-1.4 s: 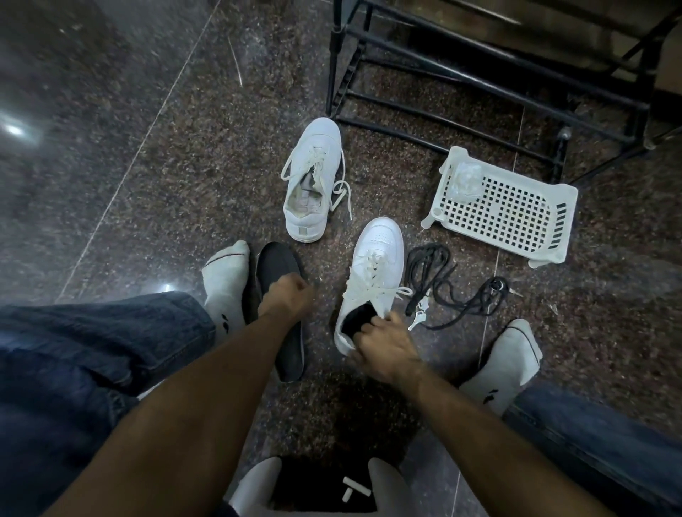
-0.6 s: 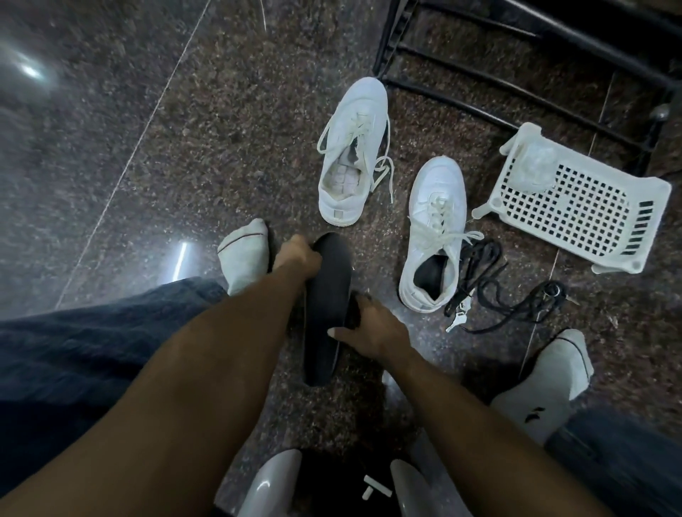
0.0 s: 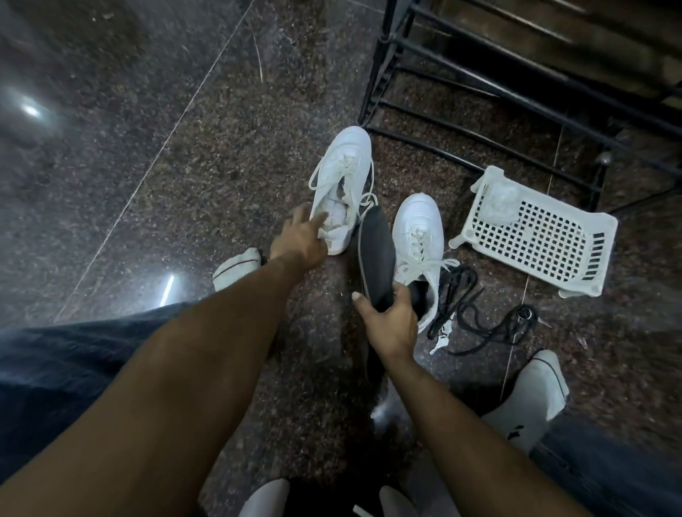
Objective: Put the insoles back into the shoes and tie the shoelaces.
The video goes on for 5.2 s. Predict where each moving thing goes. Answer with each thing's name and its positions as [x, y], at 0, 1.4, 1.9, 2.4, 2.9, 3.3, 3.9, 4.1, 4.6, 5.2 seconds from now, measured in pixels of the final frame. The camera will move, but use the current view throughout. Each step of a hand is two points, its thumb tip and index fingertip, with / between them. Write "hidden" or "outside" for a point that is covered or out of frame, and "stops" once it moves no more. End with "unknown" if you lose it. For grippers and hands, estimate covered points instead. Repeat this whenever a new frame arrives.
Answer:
white sneaker: [341, 190] [328, 257] [330, 260] [330, 278] [331, 279] [329, 281] [329, 283] [330, 286] [335, 295] [339, 299]
black insole: [376, 282] [369, 262] [373, 264] [374, 277] [399, 309] [384, 316] [384, 331] [370, 322] [371, 326] [365, 326]
left hand: [321, 240]/[325, 215] [325, 278]/[323, 271] [327, 267]/[321, 270] [329, 272]/[319, 269] [339, 267]/[327, 266] [342, 270]/[328, 269] [344, 275]/[332, 284] [347, 280]/[333, 289] [351, 289]/[339, 298] [354, 296]/[341, 304]
right hand: [354, 293]/[385, 286] [356, 283]/[391, 252] [357, 282]/[393, 256] [359, 287]/[388, 266] [409, 337]/[431, 300] [392, 331]/[402, 309] [396, 330]/[403, 335] [379, 314]/[383, 322] [389, 326]/[403, 337] [385, 327]/[383, 323]

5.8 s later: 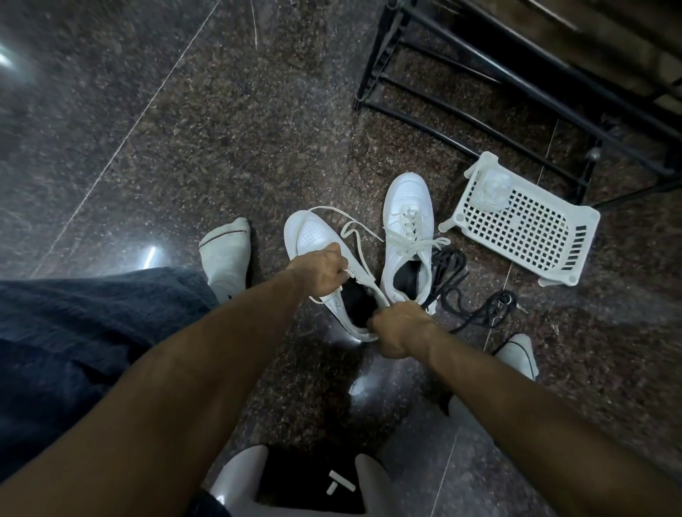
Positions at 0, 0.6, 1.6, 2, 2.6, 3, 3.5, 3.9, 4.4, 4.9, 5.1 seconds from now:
white sneaker: [331, 274] [329, 287] [325, 292] stops
black insole: [358, 303] [333, 328] [322, 338] stops
white shoelace: [350, 231] [350, 231] [350, 323] [373, 326] [394, 292] [371, 285] [373, 282] [332, 311] [330, 306] [337, 301] [339, 293]
left hand: [346, 271]/[334, 278] [328, 301]/[321, 282] [328, 271]/[319, 279] [396, 298]/[370, 321] [454, 173]/[419, 216] [351, 263]/[360, 270] [345, 257]/[337, 266] unknown
right hand: [381, 338]/[376, 329] [323, 368]/[312, 350] [385, 316]/[378, 318] [379, 282]/[370, 296] [383, 281]/[366, 279] [386, 238]/[375, 257] [382, 255]/[396, 276] [414, 306]/[407, 299] [349, 310]/[350, 315] [370, 295]/[369, 301] [367, 263]/[361, 273]

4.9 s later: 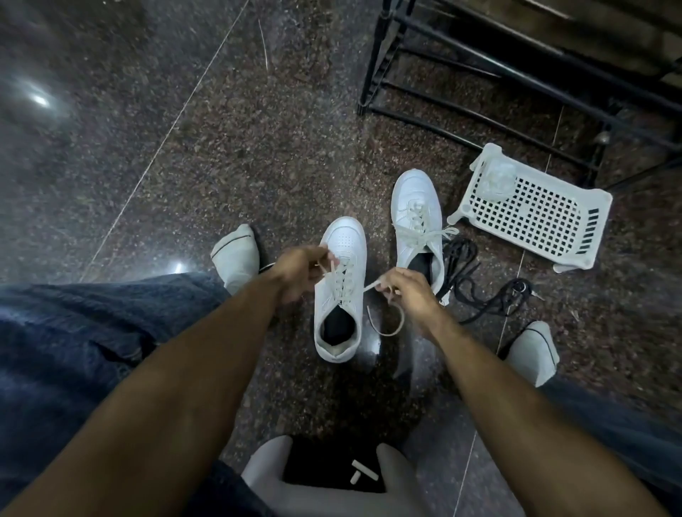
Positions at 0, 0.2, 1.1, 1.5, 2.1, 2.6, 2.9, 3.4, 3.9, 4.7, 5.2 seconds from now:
white sneaker: [418, 232] [418, 232] [418, 232] [418, 232] [418, 232] [418, 232] [418, 232] [418, 232] [418, 232] [417, 232] [416, 257]
white shoelace: [345, 284] [348, 280] [353, 289] [352, 292] [344, 291] [342, 293] [342, 295] [341, 291] [344, 295] outside outside
left hand: [327, 248]/[335, 260] [328, 245]/[336, 241] [351, 274]/[358, 288] [348, 275]/[356, 290] [344, 273]/[354, 281] [336, 303]/[335, 298] [335, 300]/[340, 294] [340, 291]/[337, 286] [341, 296]/[336, 294] [338, 310]/[326, 300] [333, 355]/[339, 338]
right hand: [380, 284]/[379, 290] [375, 254]/[370, 263] [366, 285]/[355, 273] [360, 290]/[357, 287] [337, 308]/[333, 303] [343, 293]/[342, 300] [341, 293]/[345, 296] [342, 296]/[343, 306] [349, 308]/[344, 305] [398, 292]/[400, 279] [407, 321]/[407, 314]

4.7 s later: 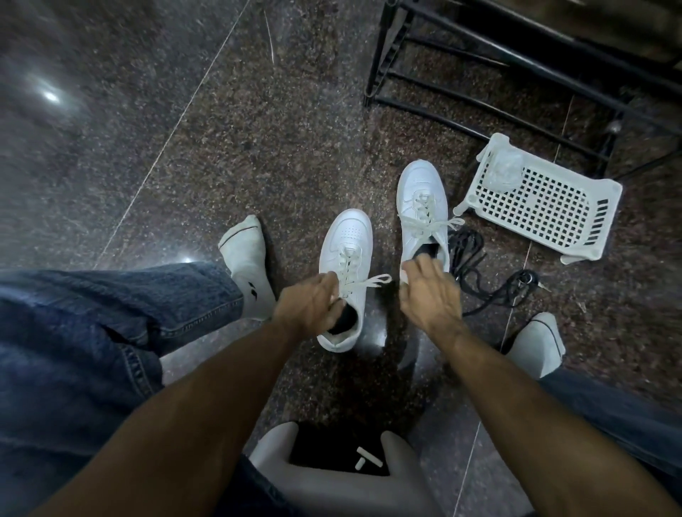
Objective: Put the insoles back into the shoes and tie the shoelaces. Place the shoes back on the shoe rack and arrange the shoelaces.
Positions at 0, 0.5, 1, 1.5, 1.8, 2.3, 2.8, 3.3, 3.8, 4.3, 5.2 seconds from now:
white sneaker: [345, 277] [346, 275] [384, 272] hidden hidden outside outside outside stops
white sneaker: [423, 222] [422, 247] [464, 281] hidden hidden outside outside hidden hidden hidden hidden
black shoelace: [466, 252] [466, 252] [466, 252] [466, 252] [466, 252] [466, 252] [466, 252] [466, 252] [466, 252] [466, 249] [625, 218]
left hand: [344, 298]/[332, 289] [338, 344]/[345, 327] [384, 266]/[398, 238] outside outside outside outside [507, 200]/[511, 203] [453, 254]/[435, 255] [453, 246]/[448, 247] [590, 206]/[601, 163]
right hand: [403, 281]/[405, 269] [413, 311]/[412, 305] [449, 271]/[455, 254] unknown

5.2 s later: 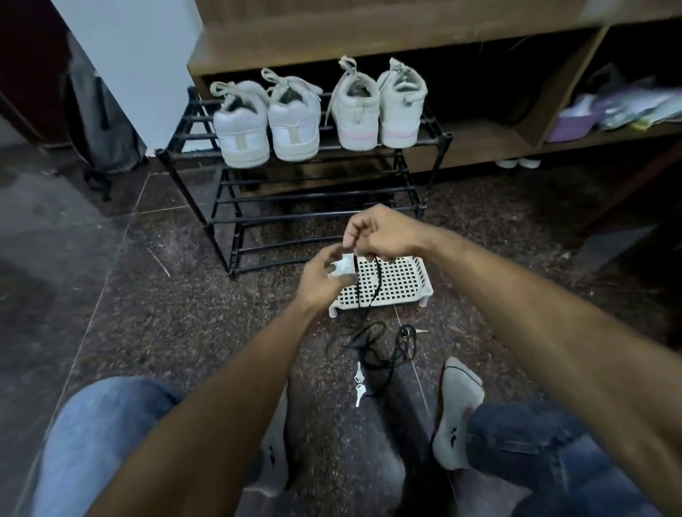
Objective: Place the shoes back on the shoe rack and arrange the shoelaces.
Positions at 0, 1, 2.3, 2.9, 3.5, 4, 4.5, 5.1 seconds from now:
black shoelace: [368, 279] [358, 254] [349, 247] [374, 213] [360, 219] [335, 253] [344, 276] [397, 267]
left hand: [353, 281]/[345, 257] [381, 193]/[378, 197] [395, 84]/[392, 74] [334, 254]/[327, 225] [336, 196]/[352, 220] [304, 202]/[322, 214] [337, 246]/[347, 247] [332, 295]/[330, 293]
right hand: [362, 249]/[350, 248] [379, 201]/[379, 209] [336, 263]/[348, 253] [377, 197]/[372, 183] [449, 205]/[443, 186] [353, 239]/[346, 225] [335, 277]/[350, 292] [398, 271]/[406, 268]

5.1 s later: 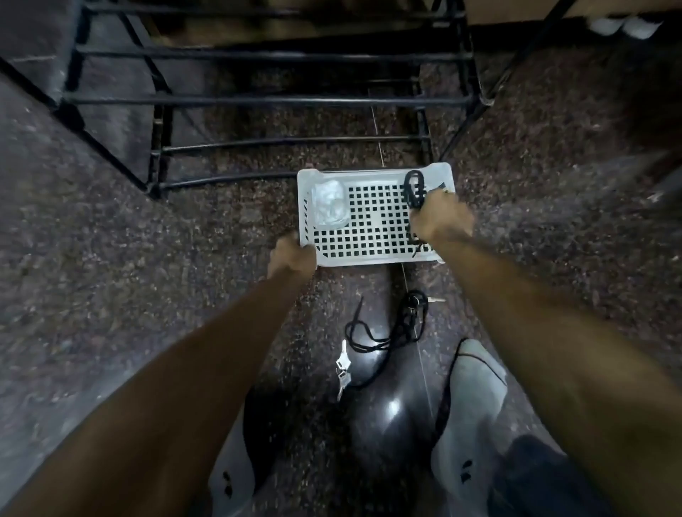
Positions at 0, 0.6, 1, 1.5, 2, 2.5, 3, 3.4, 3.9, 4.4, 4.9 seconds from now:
black shoelace: [416, 205] [424, 200] [429, 215] [429, 215] [429, 215] [429, 215] [429, 215] [429, 215] [429, 215] hidden hidden
black shoelace: [392, 328] [392, 328] [392, 328] [382, 341] [437, 325] outside hidden hidden [407, 262] [420, 292] [585, 365]
left hand: [310, 245]/[308, 238] [312, 246]/[309, 239] [305, 279]/[305, 274] [326, 330]/[331, 316] [323, 274]/[330, 306] [247, 274]/[268, 306] [306, 315]/[309, 296] [681, 425]/outside [325, 198]/[358, 304] unknown
right hand: [417, 212]/[430, 207] [406, 238]/[413, 212] [407, 332]/[395, 305] [389, 329]/[395, 336] [467, 314]/[489, 329] unknown

